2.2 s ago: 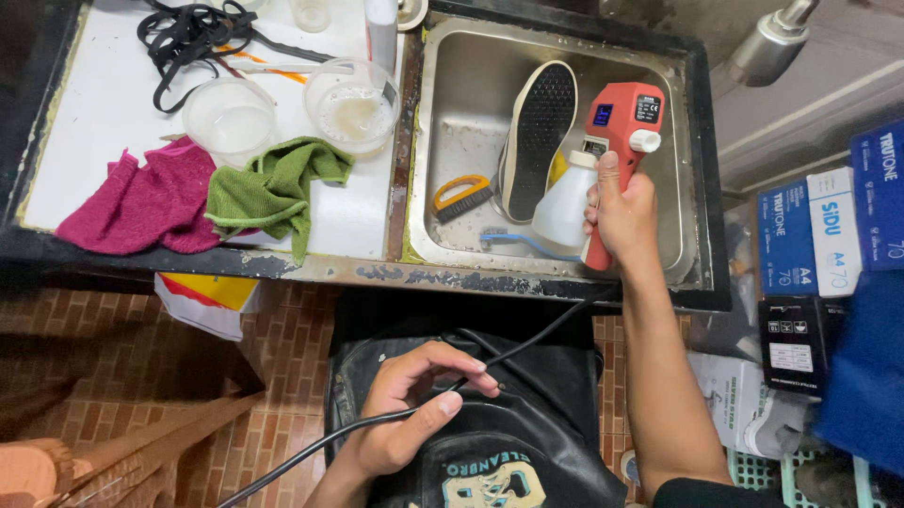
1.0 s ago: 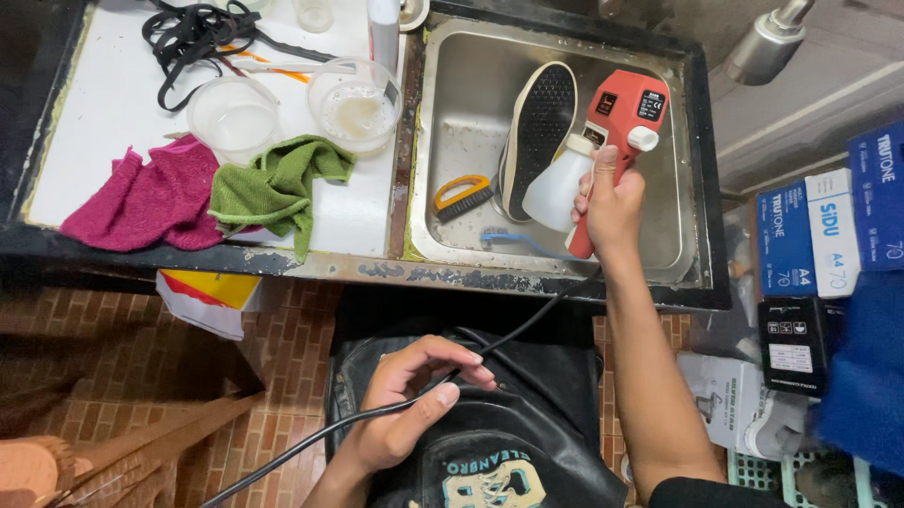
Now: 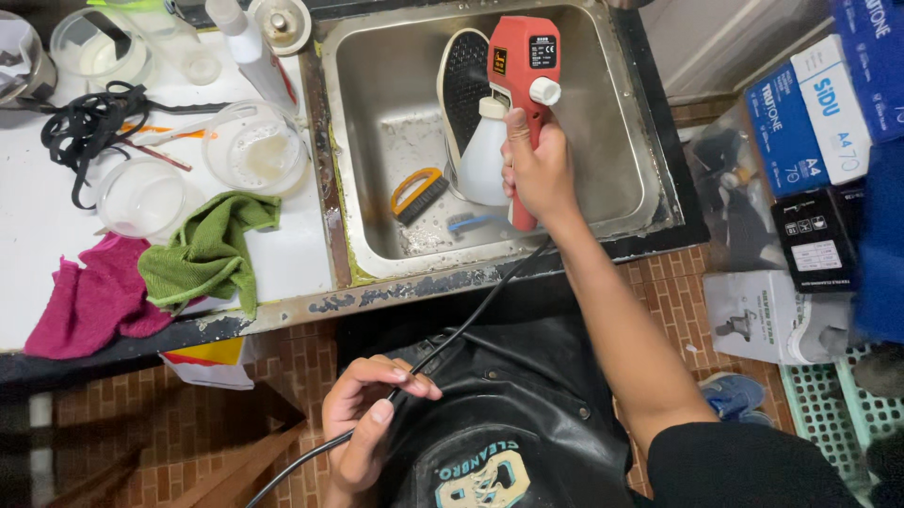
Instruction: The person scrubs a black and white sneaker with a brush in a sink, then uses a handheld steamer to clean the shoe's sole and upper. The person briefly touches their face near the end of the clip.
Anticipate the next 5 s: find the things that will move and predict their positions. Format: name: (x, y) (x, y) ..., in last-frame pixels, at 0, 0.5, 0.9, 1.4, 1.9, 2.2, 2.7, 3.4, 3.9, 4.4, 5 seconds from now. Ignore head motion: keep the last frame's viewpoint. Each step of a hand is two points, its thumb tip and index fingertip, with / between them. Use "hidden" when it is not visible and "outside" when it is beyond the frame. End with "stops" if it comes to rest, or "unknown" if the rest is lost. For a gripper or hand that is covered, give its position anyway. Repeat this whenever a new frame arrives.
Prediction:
red handheld steamer with white tank: (517, 110) (499, 110) (481, 131) (480, 146) (475, 152) (469, 151) (486, 142) (523, 129) (511, 136) (534, 141) (518, 144)
black power cord: (400, 388) (392, 387) (379, 413) (375, 426) (378, 431) (373, 426) (362, 423) (363, 425) (374, 427) (390, 436) (400, 433)
left hand: (385, 415)/(405, 391) (383, 413)/(403, 388) (387, 427)/(412, 397) (386, 441)/(411, 410) (397, 442)/(421, 411) (388, 435)/(415, 405) (382, 435)/(410, 400) (378, 440)/(403, 409) (385, 446)/(410, 415) (393, 459)/(414, 428) (401, 452)/(421, 422)
right hand: (517, 115)/(510, 136) (501, 114)/(496, 132) (477, 130)/(493, 158) (481, 144)/(492, 168) (475, 145)/(487, 175) (466, 146)/(486, 176) (486, 130)/(492, 165) (539, 116)/(521, 148) (528, 128)/(511, 165) (551, 133)/(526, 156) (538, 139)/(531, 167)

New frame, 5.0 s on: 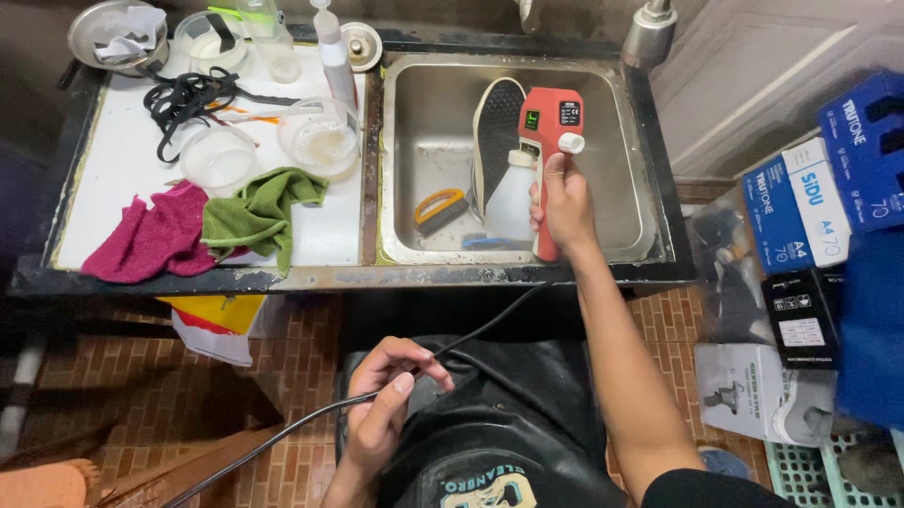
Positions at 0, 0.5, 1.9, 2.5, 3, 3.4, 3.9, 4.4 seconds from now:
red handheld steamer with white tank: (541, 164) (520, 162) (556, 135) (552, 127) (550, 121) (537, 132) (545, 145) (547, 150)
black power cord: (410, 374) (402, 370) (399, 347) (396, 343) (391, 340) (432, 327) (449, 328) (496, 317)
left hand: (410, 388)/(428, 370) (400, 383)/(419, 366) (396, 359)/(418, 340) (394, 355)/(416, 338) (391, 354)/(414, 336) (380, 353)/(401, 332) (375, 343)/(394, 317) (357, 278)/(377, 270)
right hand: (559, 160)/(549, 186) (536, 154)/(525, 177) (581, 133)/(547, 150) (574, 123)/(544, 140) (572, 117)/(548, 140) (558, 124)/(528, 153) (559, 135)/(536, 157) (560, 149)/(532, 168)

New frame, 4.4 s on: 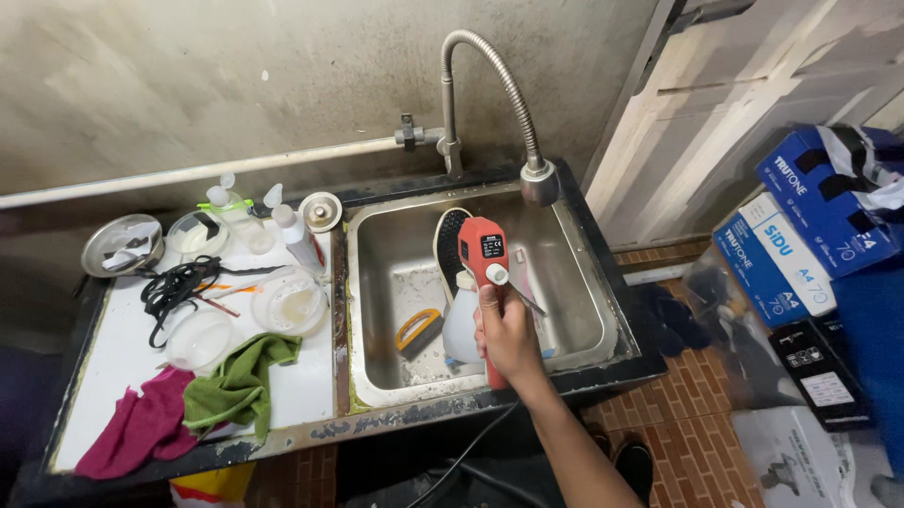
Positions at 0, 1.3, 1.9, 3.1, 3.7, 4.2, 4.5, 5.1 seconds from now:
red handheld steamer with white tank: (482, 288) (485, 316) (468, 310) (458, 317) (455, 316) (456, 316) (456, 323) (448, 323)
black and white sneaker: (449, 251) (447, 252) (405, 219) stops
black power cord: (460, 461) (481, 453) (413, 490) (414, 495) stops
left hand: (305, 461)/(328, 444) (430, 249)/(428, 247) (384, 224)/(377, 217) stops
right hand: (490, 288)/(474, 303) (503, 318)/(481, 314) (487, 318)/(461, 319) (474, 324)/(452, 326) (472, 323)/(451, 326) (471, 322)/(450, 322) (471, 328)/(448, 327) (465, 329)/(443, 330)

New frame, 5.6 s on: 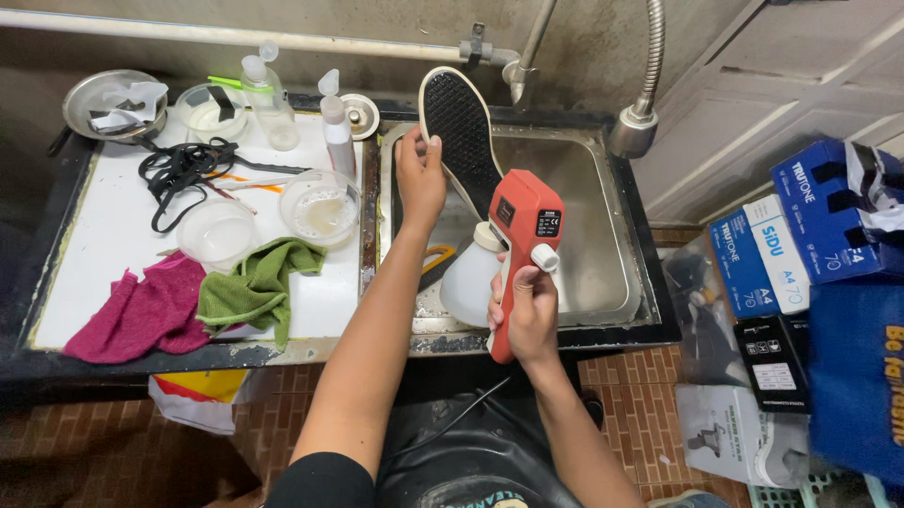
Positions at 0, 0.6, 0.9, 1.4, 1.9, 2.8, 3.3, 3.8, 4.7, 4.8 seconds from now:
red handheld steamer with white tank: (510, 257) (549, 268) (556, 268) (555, 268) (553, 264) (540, 256) (535, 248) (527, 260) (522, 274) (522, 275)
black and white sneaker: (462, 143) (453, 126) (454, 124) (450, 124) (454, 128) (461, 135) (461, 140) (463, 148) (466, 154) (466, 155)
black power cord: (453, 422) (463, 430) (468, 431) (466, 433) (465, 426) (459, 421) (458, 415) (477, 410) (496, 410) (497, 410)
left hand: (432, 146)/(424, 138) (417, 136)/(408, 127) (417, 135)/(407, 127) (414, 136)/(405, 129) (416, 137)/(407, 130) (429, 142)/(419, 135) (429, 143)/(421, 135) (435, 148)/(426, 138) (438, 154)/(434, 142) (438, 154)/(433, 141)
right hand: (536, 270)/(497, 267) (573, 279)/(531, 271) (581, 281)/(537, 274) (580, 281)/(536, 272) (579, 280)/(533, 269) (564, 275)/(520, 264) (563, 266)/(518, 255) (554, 274)/(506, 268) (540, 295)/(506, 282) (538, 297)/(505, 283)

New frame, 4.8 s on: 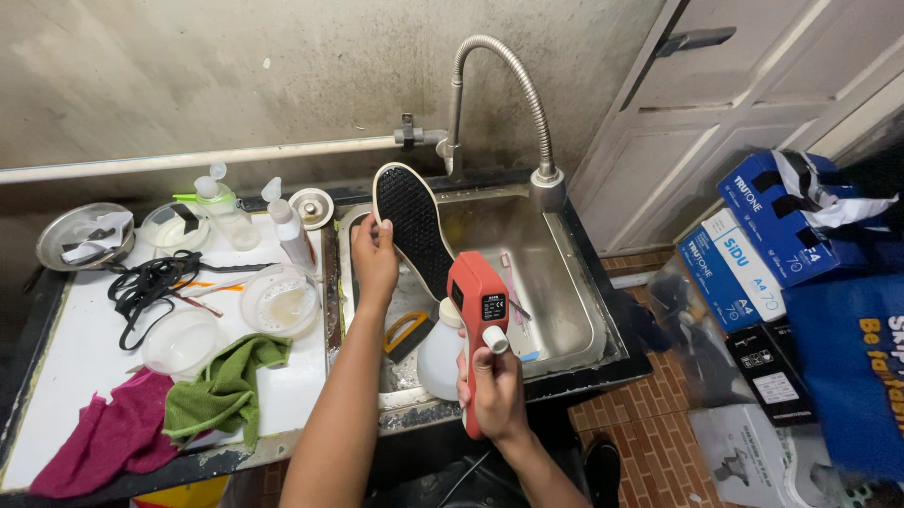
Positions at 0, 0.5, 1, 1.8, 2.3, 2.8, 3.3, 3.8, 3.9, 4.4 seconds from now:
black and white sneaker: (414, 227) (414, 232) (400, 252) (402, 247) (402, 246) (401, 245) (410, 242) stops
left hand: (387, 231)/(382, 219) (383, 232)/(392, 227) (365, 232)/(376, 241) (373, 231)/(378, 229) (374, 230)/(378, 227) (373, 229)/(377, 225) (385, 225)/(389, 221) stops

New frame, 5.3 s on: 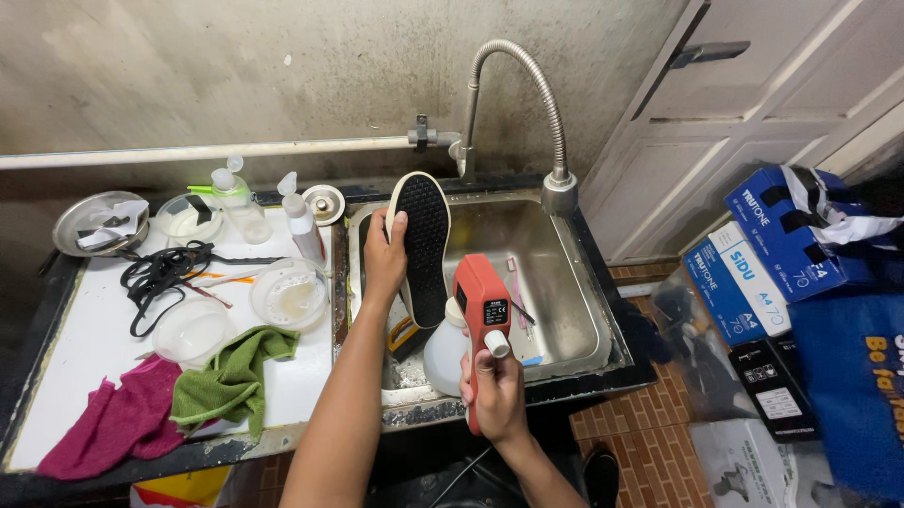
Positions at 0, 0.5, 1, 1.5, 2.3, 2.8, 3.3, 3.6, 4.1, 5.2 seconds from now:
red handheld steamer with white tank: (475, 340) (475, 340) (474, 339) (474, 338) (472, 338) (475, 337) (485, 343) (481, 336) (493, 347) (534, 368)
black and white sneaker: (422, 247) (421, 246) (421, 246) (419, 247) (415, 245) (410, 241) (408, 237) (408, 235) (419, 243) (449, 264)
black power cord: (463, 473) (463, 472) (463, 473) (462, 472) (460, 473) (465, 478) (478, 487) (475, 479) (473, 481) (487, 494)
left hand: (400, 224)/(402, 227) (397, 227)/(399, 225) (396, 226)/(401, 225) (394, 226)/(401, 225) (390, 226)/(399, 225) (385, 226)/(392, 228) (376, 222)/(386, 216) (378, 221)/(386, 216) (394, 232)/(398, 224) (423, 247)/(429, 241)
right hand: (485, 359)/(462, 344) (485, 357)/(464, 345) (486, 357)/(463, 343) (486, 357)/(463, 345) (483, 358)/(462, 344) (460, 358)/(464, 346) (472, 363)/(473, 354) (469, 358)/(469, 350) (478, 372)/(479, 354) (518, 391)/(516, 367)

